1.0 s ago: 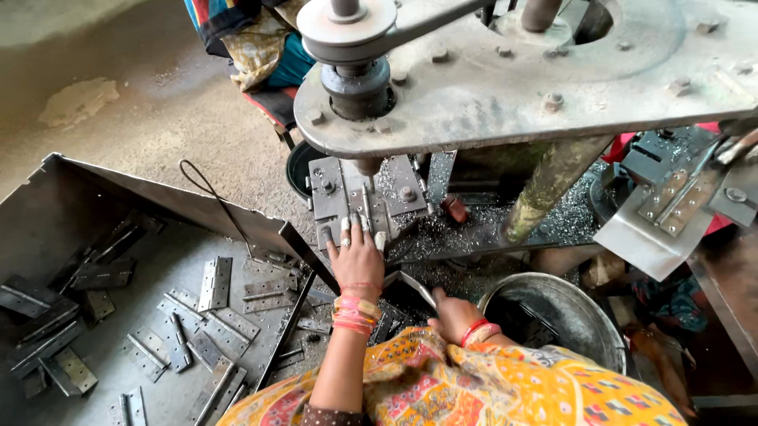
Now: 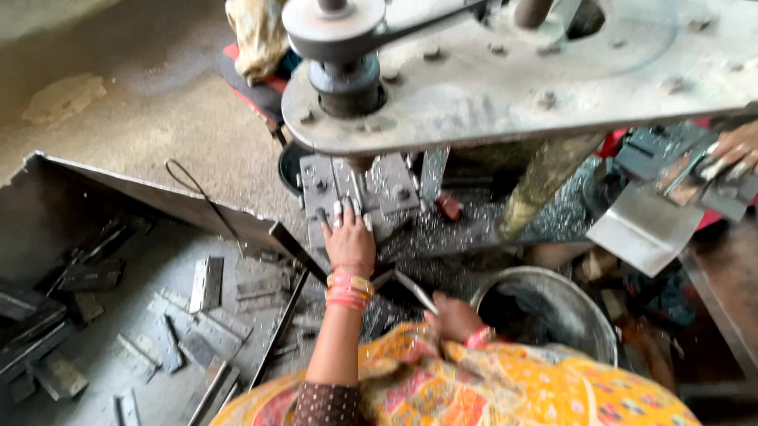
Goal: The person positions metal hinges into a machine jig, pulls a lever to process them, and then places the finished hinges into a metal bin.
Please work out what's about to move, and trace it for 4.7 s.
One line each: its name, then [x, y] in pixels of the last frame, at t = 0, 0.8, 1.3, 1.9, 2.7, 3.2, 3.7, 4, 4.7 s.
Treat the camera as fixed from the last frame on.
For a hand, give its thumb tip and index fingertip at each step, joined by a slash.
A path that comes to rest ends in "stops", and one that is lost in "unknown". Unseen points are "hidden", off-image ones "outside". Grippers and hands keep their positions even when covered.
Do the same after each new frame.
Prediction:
bent metal lever handle: [412, 289] [417, 271] [421, 266] [407, 272] [406, 269] [410, 267] [414, 283] [407, 266] [407, 268]
steel hinge: [356, 192] [352, 167] [352, 167] [352, 167] [352, 167] [352, 167] hidden hidden hidden
steel hinge: [211, 392] [211, 392] [217, 357] [298, 240] [369, 217] [361, 201] [361, 203] [357, 196] [357, 194]
left hand: [364, 219]/[357, 210] [322, 255]/[316, 238] [226, 372]/[206, 355] [284, 246]/[274, 221] [377, 255]/[363, 234] [367, 234]/[360, 217] [367, 231]/[359, 216] [366, 222]/[359, 213] [366, 223]/[357, 214]
right hand: [424, 310]/[436, 298] [433, 305]/[449, 293] [433, 292]/[447, 276] [418, 298]/[432, 284] [418, 301]/[433, 283] [427, 300]/[441, 287] [427, 302]/[439, 293] [419, 296]/[435, 282] [421, 298]/[437, 284]

